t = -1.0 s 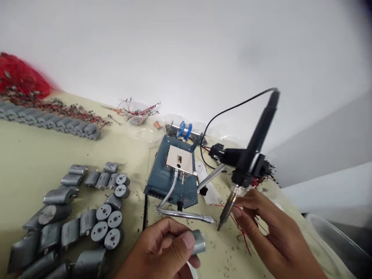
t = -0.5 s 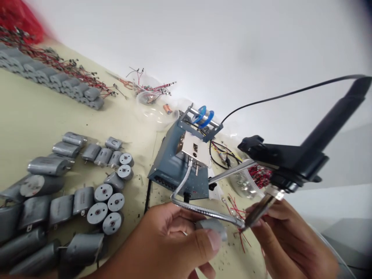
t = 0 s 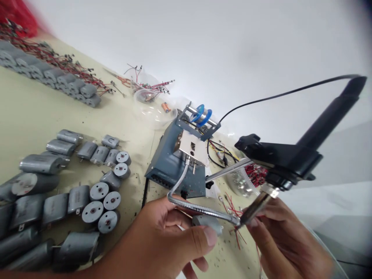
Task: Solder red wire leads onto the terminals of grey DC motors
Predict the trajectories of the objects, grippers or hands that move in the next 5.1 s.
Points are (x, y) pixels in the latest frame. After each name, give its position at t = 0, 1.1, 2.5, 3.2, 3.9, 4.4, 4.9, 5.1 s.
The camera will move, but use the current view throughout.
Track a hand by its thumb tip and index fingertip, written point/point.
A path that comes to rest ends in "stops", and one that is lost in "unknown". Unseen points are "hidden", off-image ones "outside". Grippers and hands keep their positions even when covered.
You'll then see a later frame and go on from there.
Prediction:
grey DC motor: (208, 226) (213, 223) (219, 225) (220, 225) (217, 224) (215, 224) (221, 226) (221, 225)
red and black wire lead: hidden (248, 230) (250, 232) (253, 234) (249, 234) (248, 234) (251, 236) (253, 236)
left hand: (229, 238)/(210, 226) (225, 228)/(213, 220) (242, 236)/(218, 220) (251, 238)/(226, 230) (240, 245)/(220, 223) (240, 248)/(219, 220) (247, 245)/(228, 225) (251, 246)/(229, 225)

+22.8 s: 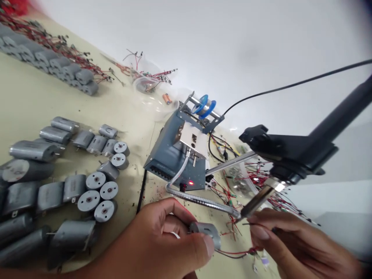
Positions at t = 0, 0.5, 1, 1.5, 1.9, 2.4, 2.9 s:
grey DC motor: (206, 236) (199, 226) (198, 222) (199, 216) (204, 213) (205, 213) (207, 214)
red and black wire lead: (247, 252) (243, 244) (282, 234) (275, 231) (252, 232) (231, 244) (228, 240)
left hand: (220, 241)/(198, 230) (211, 233)/(194, 221) (209, 221)/(192, 218) (219, 217)/(196, 218) (218, 219)/(198, 215) (216, 216)/(203, 209) (222, 224)/(211, 216)
right hand: (249, 223)/(253, 228) (249, 217)/(251, 221) (293, 195)/(300, 199) (281, 191)/(287, 195) (252, 201)/(256, 206) (232, 217)/(234, 222) (230, 215)/(233, 220)

